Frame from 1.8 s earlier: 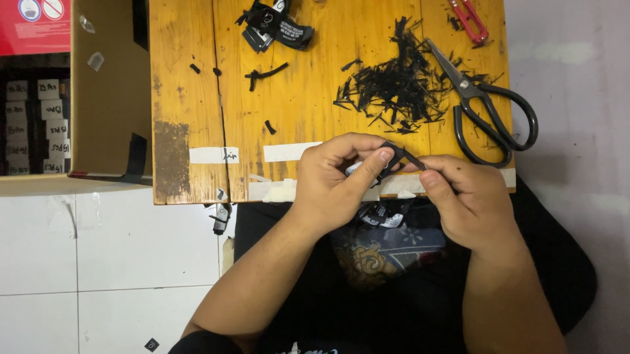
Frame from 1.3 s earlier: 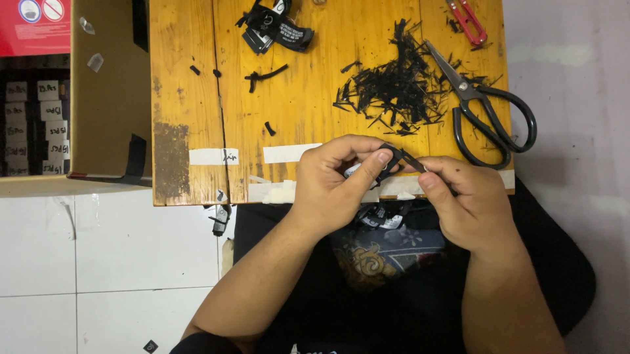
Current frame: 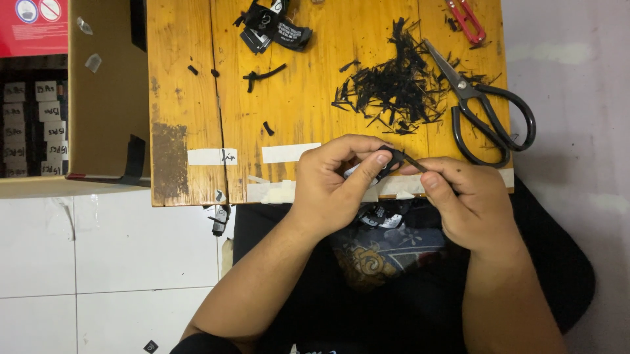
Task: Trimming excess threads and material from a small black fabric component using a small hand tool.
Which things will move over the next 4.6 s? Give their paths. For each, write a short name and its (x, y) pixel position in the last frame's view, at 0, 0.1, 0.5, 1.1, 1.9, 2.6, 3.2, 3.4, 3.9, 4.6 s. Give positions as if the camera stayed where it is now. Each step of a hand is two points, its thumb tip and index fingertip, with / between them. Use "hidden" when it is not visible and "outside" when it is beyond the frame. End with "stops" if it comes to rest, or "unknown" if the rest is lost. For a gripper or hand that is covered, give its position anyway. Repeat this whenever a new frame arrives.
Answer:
bundle of black fabric labels: (379, 162) (379, 162) (380, 163) (382, 167) (383, 167) (387, 171) (393, 181) (397, 176) (389, 167) (381, 171)
small metal thread snips: (418, 165) (418, 165) (419, 166) (418, 168) (419, 168) (440, 160) (444, 168) (449, 168) (448, 156) (421, 172)
left hand: (384, 162)/(385, 151) (385, 163)/(386, 151) (384, 161)/(384, 150) (391, 166)/(393, 157) (390, 168)/(393, 156) (394, 164)/(398, 159) (405, 194)/(381, 204) (404, 172)/(401, 143) (388, 162)/(393, 171) (390, 171)/(390, 169)
right hand: (425, 178)/(413, 170) (425, 177)/(413, 171) (423, 177)/(412, 171) (423, 180)/(416, 170) (424, 180)/(416, 172) (447, 164)/(420, 153) (423, 171)/(419, 166) (426, 170)/(422, 166) (463, 162)/(426, 152) (432, 182)/(413, 181)

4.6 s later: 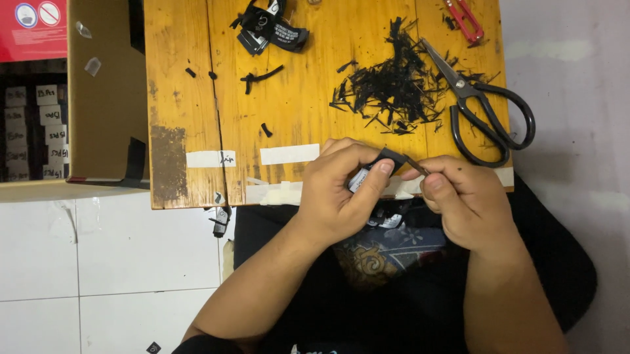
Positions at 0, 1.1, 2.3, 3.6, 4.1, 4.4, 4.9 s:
bundle of black fabric labels: (378, 168) (376, 172) (376, 172) (375, 171) (364, 167) (378, 174) (383, 179)
small metal thread snips: (419, 169) (416, 171) (417, 170) (443, 149) (444, 165) (437, 172) (438, 169)
left hand: (387, 168)/(387, 166) (384, 170)/(383, 173) (386, 172)/(386, 172) (374, 155)/(386, 160) (357, 139)/(367, 150) (382, 156)/(383, 167) (397, 185)/(394, 167)
right hand: (430, 179)/(411, 178) (428, 180)/(409, 180) (429, 177)/(410, 179) (441, 165)/(426, 152) (407, 191)/(419, 151) (402, 181)/(408, 167) (409, 178)/(413, 164)

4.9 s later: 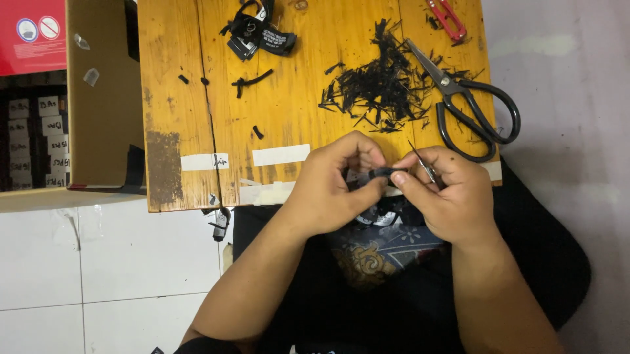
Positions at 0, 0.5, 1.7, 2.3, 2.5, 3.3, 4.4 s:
bundle of black fabric labels: (372, 179) (390, 172) (378, 163) (372, 163) (373, 161) (376, 161) (362, 155)
small metal thread snips: (426, 167) (435, 158) (425, 154) (417, 156) (429, 162) (427, 155) (402, 160)
left hand: (386, 184)/(381, 166) (392, 188)/(387, 148) (387, 172)/(387, 161) (373, 157)/(379, 151) (373, 157)/(382, 147) (387, 167)/(383, 144) (371, 158)/(376, 153)
right hand: (398, 177)/(402, 163) (406, 166)/(414, 154) (402, 158)/(406, 152) (426, 164)/(407, 153) (408, 171)/(411, 152) (404, 161)/(404, 151) (413, 170)/(395, 163)

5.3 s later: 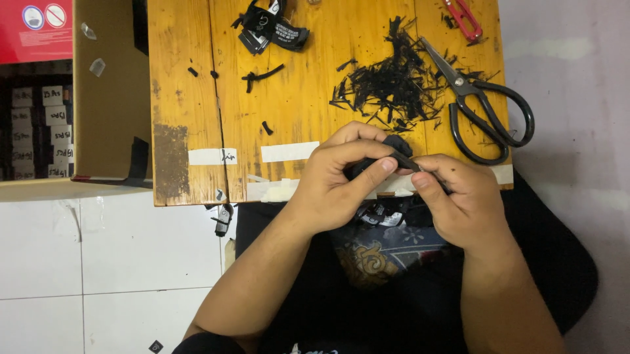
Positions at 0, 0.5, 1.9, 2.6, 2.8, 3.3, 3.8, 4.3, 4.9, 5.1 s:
bundle of black fabric labels: (382, 157) (384, 158) (386, 163) (385, 163) (385, 163) (389, 164) (377, 160) (364, 145) (368, 149) (368, 149)
small metal thread snips: (415, 166) (416, 168) (438, 161) (440, 164) (437, 166) (440, 165) (432, 162) (408, 154) (410, 162) (410, 162)
left hand: (393, 164)/(401, 161) (394, 166)/(399, 163) (399, 176)/(398, 142) (392, 169)/(394, 151) (395, 170)/(396, 151) (393, 178)/(399, 158) (393, 164)/(393, 156) (378, 143)/(376, 143) (380, 150)/(380, 147) (380, 149)/(381, 147)
right hand: (423, 172)/(410, 172) (415, 172)/(407, 172) (414, 165)/(415, 154) (407, 168)/(411, 157) (408, 168)/(409, 159) (410, 166)/(414, 158) (406, 160)/(407, 152) (415, 167)/(399, 160) (406, 171)/(403, 163) (406, 171)/(404, 163)

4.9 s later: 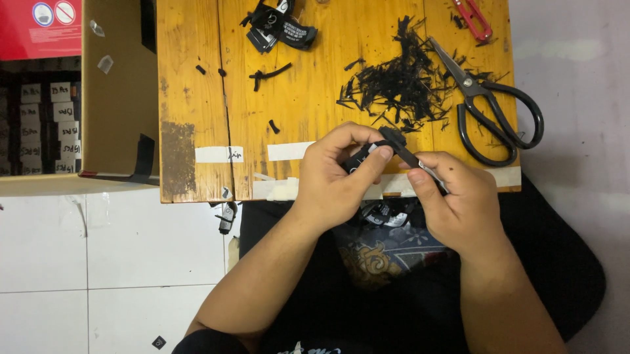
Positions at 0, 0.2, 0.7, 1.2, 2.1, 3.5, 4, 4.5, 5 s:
left hand: (386, 149)/(386, 147) (386, 149)/(387, 147) (383, 145)/(385, 148) (380, 143)/(384, 147) (387, 150)/(394, 151) (393, 154)/(397, 157) (387, 150)/(394, 152) (393, 155)/(400, 157) (393, 156)/(399, 158)

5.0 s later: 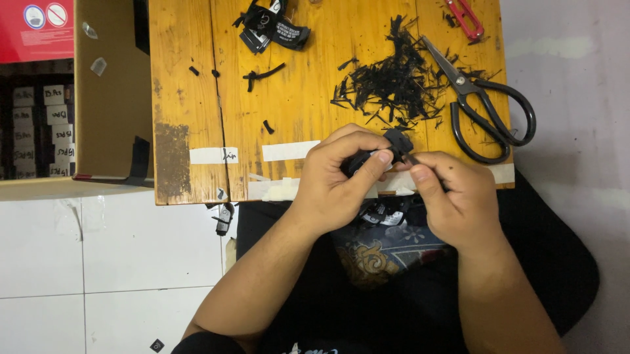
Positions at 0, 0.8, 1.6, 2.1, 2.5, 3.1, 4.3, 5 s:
bundle of black fabric labels: (379, 152) (383, 157) (390, 158) (392, 161) (390, 162) (384, 163) (367, 152) (369, 154)
small metal thread snips: (414, 162) (448, 166) (449, 160) (451, 156) (439, 161) (436, 167) (414, 162) (415, 163)
left hand: (387, 154)/(394, 156) (392, 163)/(396, 166) (396, 167)/(395, 143) (397, 170)/(396, 143) (398, 172)/(397, 145) (389, 172)/(394, 164) (380, 148)/(387, 150) (383, 150)/(388, 153)
right hand: (418, 163)/(402, 167) (413, 161)/(420, 153) (414, 159)/(422, 146) (414, 154)/(428, 146) (412, 169)/(416, 153) (404, 170)/(407, 158) (419, 171)/(412, 161) (418, 168)/(405, 163)

